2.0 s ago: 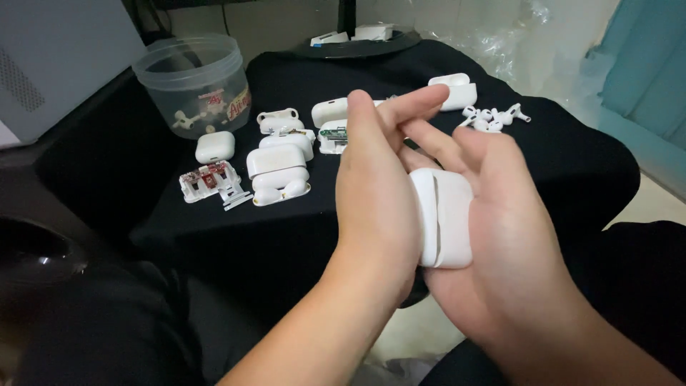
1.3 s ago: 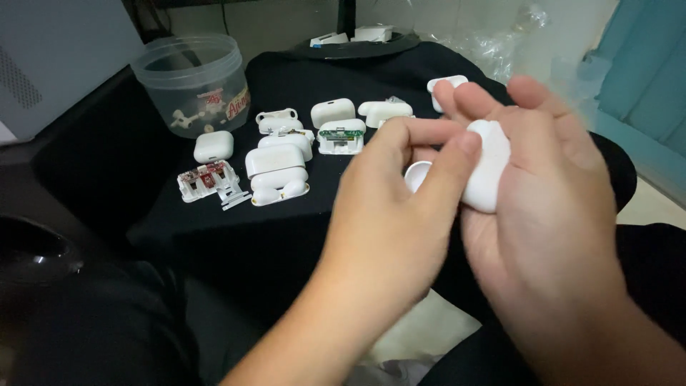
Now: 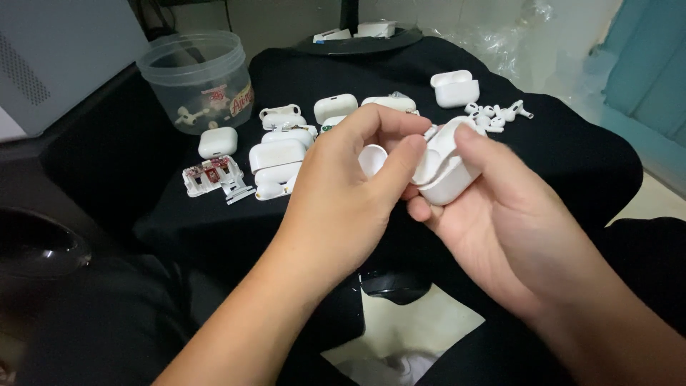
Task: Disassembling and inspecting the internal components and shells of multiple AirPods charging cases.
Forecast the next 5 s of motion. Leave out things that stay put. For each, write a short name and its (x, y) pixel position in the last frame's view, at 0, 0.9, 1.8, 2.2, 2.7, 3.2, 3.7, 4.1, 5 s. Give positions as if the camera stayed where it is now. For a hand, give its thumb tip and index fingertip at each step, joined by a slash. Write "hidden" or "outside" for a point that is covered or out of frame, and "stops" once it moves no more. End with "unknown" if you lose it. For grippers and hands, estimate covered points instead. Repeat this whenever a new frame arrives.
white AirPods case body with hinge: (454, 172) (459, 170) (498, 138) (469, 157) (466, 160) (464, 170) (478, 166) (489, 155) (453, 178)
white AirPods lid outer shell: (373, 161) (353, 151) (393, 174) (388, 179) (379, 167) (377, 173) (389, 177) (397, 184) (373, 163)
white AirPods lid inner liner: (437, 153) (413, 140) (444, 152) (451, 178) (445, 153) (452, 149) (461, 156) (429, 159) (428, 143)
left hand: (413, 152)/(427, 136) (398, 153)/(410, 129) (468, 167)/(446, 153) (450, 199)/(453, 171) (468, 174)/(419, 158) (445, 181)/(431, 128) (449, 185)/(443, 126) (446, 172)/(427, 140) (436, 145)/(401, 160)
right hand: (463, 130)/(413, 133) (476, 122)/(446, 130) (476, 139)/(460, 116) (472, 137)/(430, 133) (481, 124)/(437, 134) (485, 135)/(435, 117) (508, 123)/(456, 115) (535, 113)/(465, 92) (489, 126)/(415, 125)

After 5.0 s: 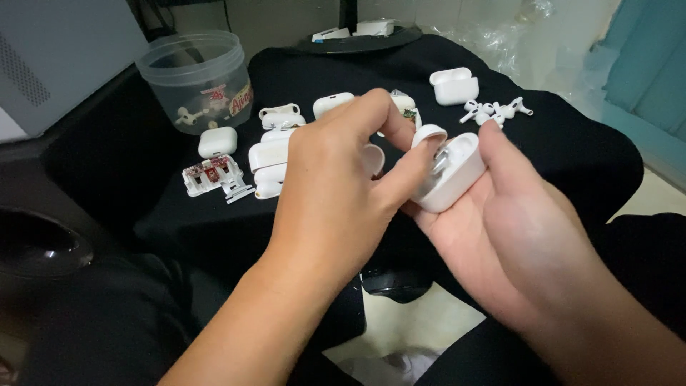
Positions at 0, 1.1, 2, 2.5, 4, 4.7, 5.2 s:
white AirPods case body with hinge: (452, 176) (481, 163) (480, 159) (450, 181) (463, 170) (484, 162) (492, 161)
white AirPods lid outer shell: (372, 161) (402, 173) (382, 168) (383, 140) (435, 142) (449, 157) (458, 169)
white AirPods lid inner liner: (428, 140) (451, 153) (491, 133) (433, 184) hidden hidden hidden
left hand: (435, 143)/(400, 159) (475, 159)/(472, 136) (441, 166)/(427, 135) (416, 128)/(408, 101) (444, 184)/(423, 155) (461, 196)/(445, 164) (473, 189)/(448, 176)
right hand: (489, 123)/(414, 122) (491, 117)/(416, 104) (460, 139)/(434, 158) (456, 143)/(423, 154) (465, 132)/(398, 134) (469, 128)/(412, 133) (469, 138)/(439, 148)

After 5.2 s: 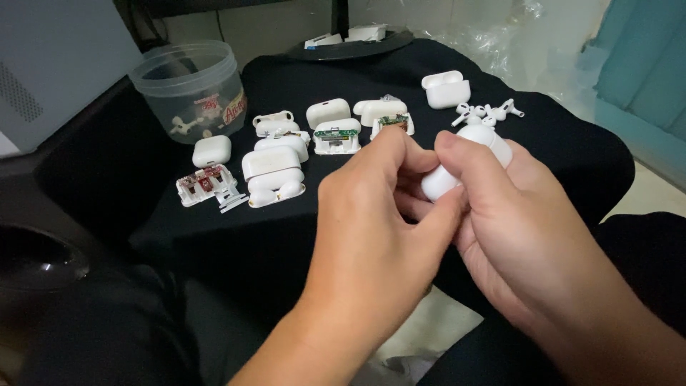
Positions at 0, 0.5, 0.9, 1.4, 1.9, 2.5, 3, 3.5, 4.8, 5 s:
white AirPods case body with hinge: (475, 166) (447, 173) (444, 177) (444, 222) (444, 257) (434, 310) (435, 292) (438, 258) (449, 247) (438, 251)
white AirPods lid outer shell: (443, 175) (418, 146) (417, 142) (428, 172) (432, 212) (429, 252) (429, 234) (434, 205) (444, 192) (433, 196)
white AirPods lid inner liner: hidden hidden (429, 146) (430, 181) (431, 221) (427, 264) (426, 245) (433, 215) (448, 202) (439, 207)
left hand: (456, 194)/(431, 181) (414, 176)/(408, 165) (402, 166)/(404, 165) (418, 193)/(413, 189) (414, 225)/(415, 234) (403, 266)/(407, 273) (402, 238)/(407, 253) (404, 216)/(406, 231) (452, 210)/(432, 233) (428, 218)/(413, 233)
right hand: (452, 144)/(426, 154) (437, 156)/(409, 168) (437, 161)/(408, 169) (445, 176)/(419, 196) (447, 220)/(433, 259) (438, 270)/(470, 315) (443, 257)/(479, 294) (459, 217)/(496, 268) (476, 207)/(479, 255) (472, 212)/(476, 257)

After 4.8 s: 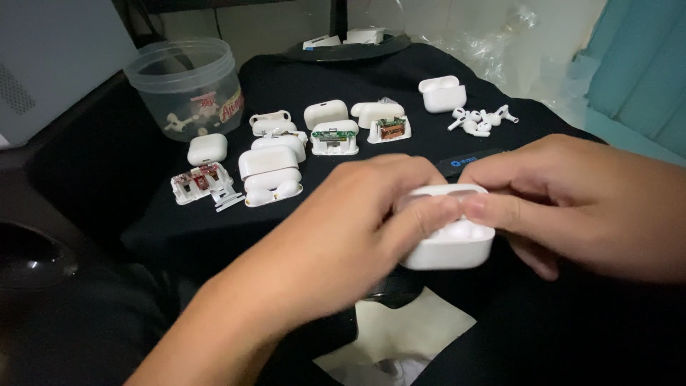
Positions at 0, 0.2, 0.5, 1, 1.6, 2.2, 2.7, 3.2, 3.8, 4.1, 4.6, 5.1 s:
white AirPods case body with hinge: (447, 246) (435, 250) (428, 253) (427, 259) (442, 238) (436, 225) (433, 242) (429, 218) (441, 216) (439, 224) (434, 274) (433, 180)
white AirPods lid outer shell: (443, 191) (431, 195) (426, 200) (432, 209) (441, 180) (443, 168) (446, 185) (424, 164) (427, 168) (422, 177) (438, 216) (444, 119)
white AirPods lid inner liner: (446, 200) (437, 206) (431, 208) (432, 218) (436, 190) (437, 177) (439, 193) (423, 175) (427, 177) (424, 187) (434, 222) (441, 128)
left hand: (451, 208)/(430, 231) (426, 216)/(411, 231) (421, 216)/(389, 240) (402, 226)/(390, 241) (399, 196)/(383, 228) (400, 186)/(396, 202) (398, 189)/(385, 216) (387, 178)/(381, 225) (399, 180)/(388, 240) (403, 193)/(386, 242) (402, 225)/(391, 253) (429, 180)/(420, 176)
right hand: (474, 206)/(476, 254) (469, 211)/(472, 256) (444, 222)/(460, 258) (432, 247)/(452, 262) (439, 203)/(454, 238) (429, 189)/(468, 230) (426, 203)/(467, 244) (463, 159)/(417, 196) (461, 158)/(434, 199) (457, 173)/(417, 201) (431, 245)/(453, 289) (447, 145)/(424, 177)

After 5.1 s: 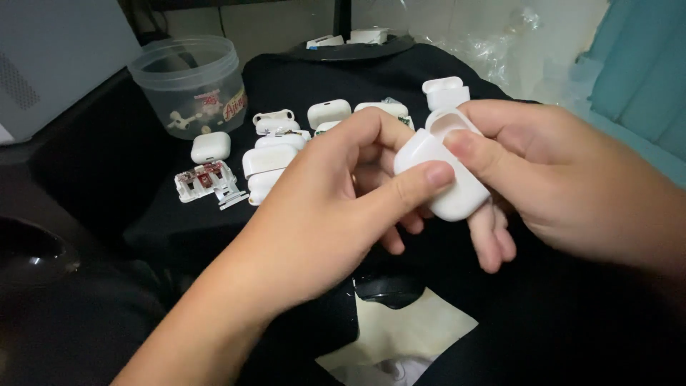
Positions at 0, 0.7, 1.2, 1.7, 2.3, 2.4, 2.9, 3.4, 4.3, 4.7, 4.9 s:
white AirPods case body with hinge: (442, 178) (436, 157) (403, 103) (388, 101) (390, 106) (383, 103) (389, 103) (388, 99) (386, 61) (395, 93) (400, 95)
white AirPods lid outer shell: (454, 118) (480, 80) (459, 102) (443, 101) (413, 148) (409, 146) (404, 152) (390, 153) (372, 138) (403, 147) (411, 149)
white AirPods lid inner liner: (451, 127) (478, 87) (455, 105) (440, 106) (415, 139) (412, 136) (403, 143) (390, 144) (361, 127) (406, 135) (409, 136)
left hand: (440, 177)/(429, 174) (439, 95)/(461, 91) (442, 111)/(392, 18) (417, 124)/(436, 128) (408, 144)/(428, 156) (404, 142)/(419, 173) (411, 132)/(436, 139) (405, 135)/(427, 118) (396, 108)/(416, 88) (401, 124)/(436, 125) (389, 144)/(428, 141)
right hand: (456, 144)/(431, 175) (475, 101)/(421, 131) (435, 117)/(391, 104) (433, 120)/(407, 139) (450, 132)/(447, 171) (447, 123)/(436, 181) (432, 124)/(430, 161) (435, 128)/(428, 160) (447, 112)/(424, 159) (446, 119)/(434, 159) (442, 118)/(437, 165)

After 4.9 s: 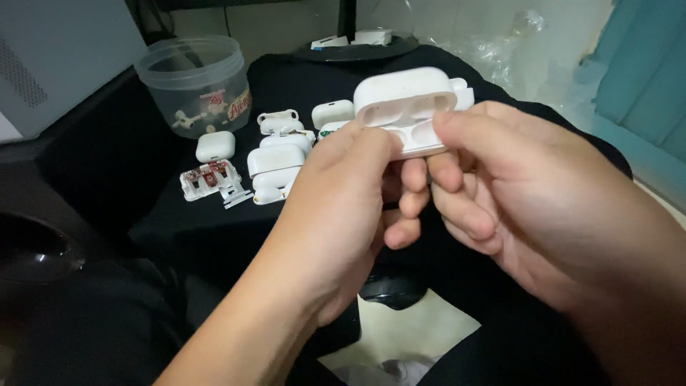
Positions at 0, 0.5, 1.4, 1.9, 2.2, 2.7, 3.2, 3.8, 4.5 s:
white AirPods case body with hinge: (404, 96) (402, 112) (466, 148) (458, 149) (448, 160) (465, 150) (473, 131) (465, 127) (472, 119)
white AirPods lid outer shell: (415, 150) (416, 164) (426, 171) (418, 167) (412, 177) (421, 167) (426, 143) (421, 145) (394, 114)
white AirPods lid inner liner: (413, 137) (414, 151) (428, 164) (421, 162) (415, 170) (368, 121) (340, 133) (368, 157) (367, 162)
left hand: (392, 145)/(431, 142) (387, 159)/(417, 165) (435, 184)/(415, 160) (432, 185)/(410, 177) (439, 178)/(403, 183) (338, 90)/(363, 128) (380, 107)/(351, 119) (413, 152)/(411, 148) (377, 119)/(418, 129)
right hand: (446, 120)/(440, 166) (457, 121)/(422, 161) (470, 127)/(416, 150) (467, 134)/(414, 144) (452, 149)/(409, 159) (480, 134)/(410, 152) (491, 114)/(411, 114) (486, 116)/(415, 113) (493, 103)/(433, 97)

